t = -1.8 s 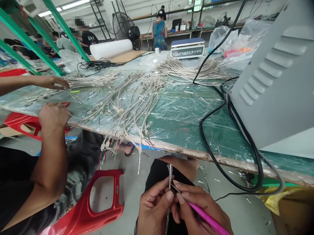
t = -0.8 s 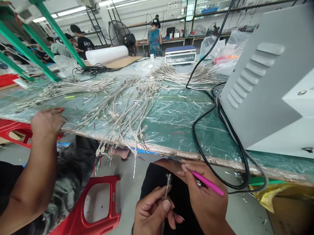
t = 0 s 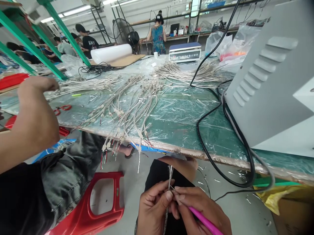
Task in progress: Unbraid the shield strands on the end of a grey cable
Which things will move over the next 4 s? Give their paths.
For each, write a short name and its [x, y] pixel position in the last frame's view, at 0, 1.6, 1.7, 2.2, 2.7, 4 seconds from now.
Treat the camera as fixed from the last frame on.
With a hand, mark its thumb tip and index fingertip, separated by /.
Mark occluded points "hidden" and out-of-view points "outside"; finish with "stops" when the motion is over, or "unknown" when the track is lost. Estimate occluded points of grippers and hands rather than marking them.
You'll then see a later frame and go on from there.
pink-handled pick tool: [200, 217] [199, 217] [199, 217] [199, 216] [196, 219] [203, 206]
right hand: [181, 197]/[177, 199] [178, 199]/[175, 205] [178, 197]/[176, 203] [179, 195]/[176, 200] [179, 195]/[172, 195] [187, 187]/[180, 189]

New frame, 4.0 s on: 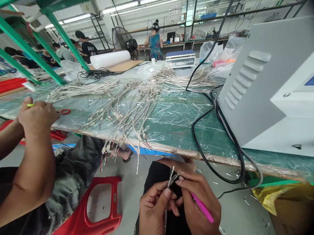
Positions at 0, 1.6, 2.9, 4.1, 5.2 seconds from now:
grey cable with braided shield: [167, 192] [168, 194] [173, 197] stops
pink-handled pick tool: [198, 202] [201, 211] hidden [209, 209] [210, 220]
left hand: [171, 189]/[171, 185] [173, 188]/[173, 182] [178, 195]/[177, 189] [177, 196]/[177, 190] [178, 197]/[175, 188]
right hand: [183, 186]/[177, 187] [182, 191]/[176, 198] unknown

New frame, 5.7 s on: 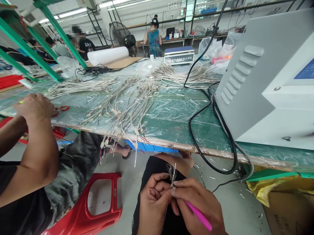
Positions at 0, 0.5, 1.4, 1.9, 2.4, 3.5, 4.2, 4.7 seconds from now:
grey cable with braided shield: [172, 189] [171, 190] [172, 190] [173, 190] [172, 190] [159, 193] [154, 193] [155, 193]
pink-handled pick tool: [194, 210] [204, 219] [202, 216] [197, 217] hidden [190, 186] [185, 198] [206, 194]
left hand: [175, 187]/[168, 179] [174, 187]/[162, 189] [174, 187]/[166, 187] [174, 188]/[164, 192] [174, 188]/[161, 194] [157, 185]/[156, 180] [152, 182]/[151, 184] [152, 182]/[150, 186]
right hand: [181, 192]/[172, 195] [187, 200]/[180, 204] [185, 193]/[177, 197] [182, 195]/[172, 197] unknown

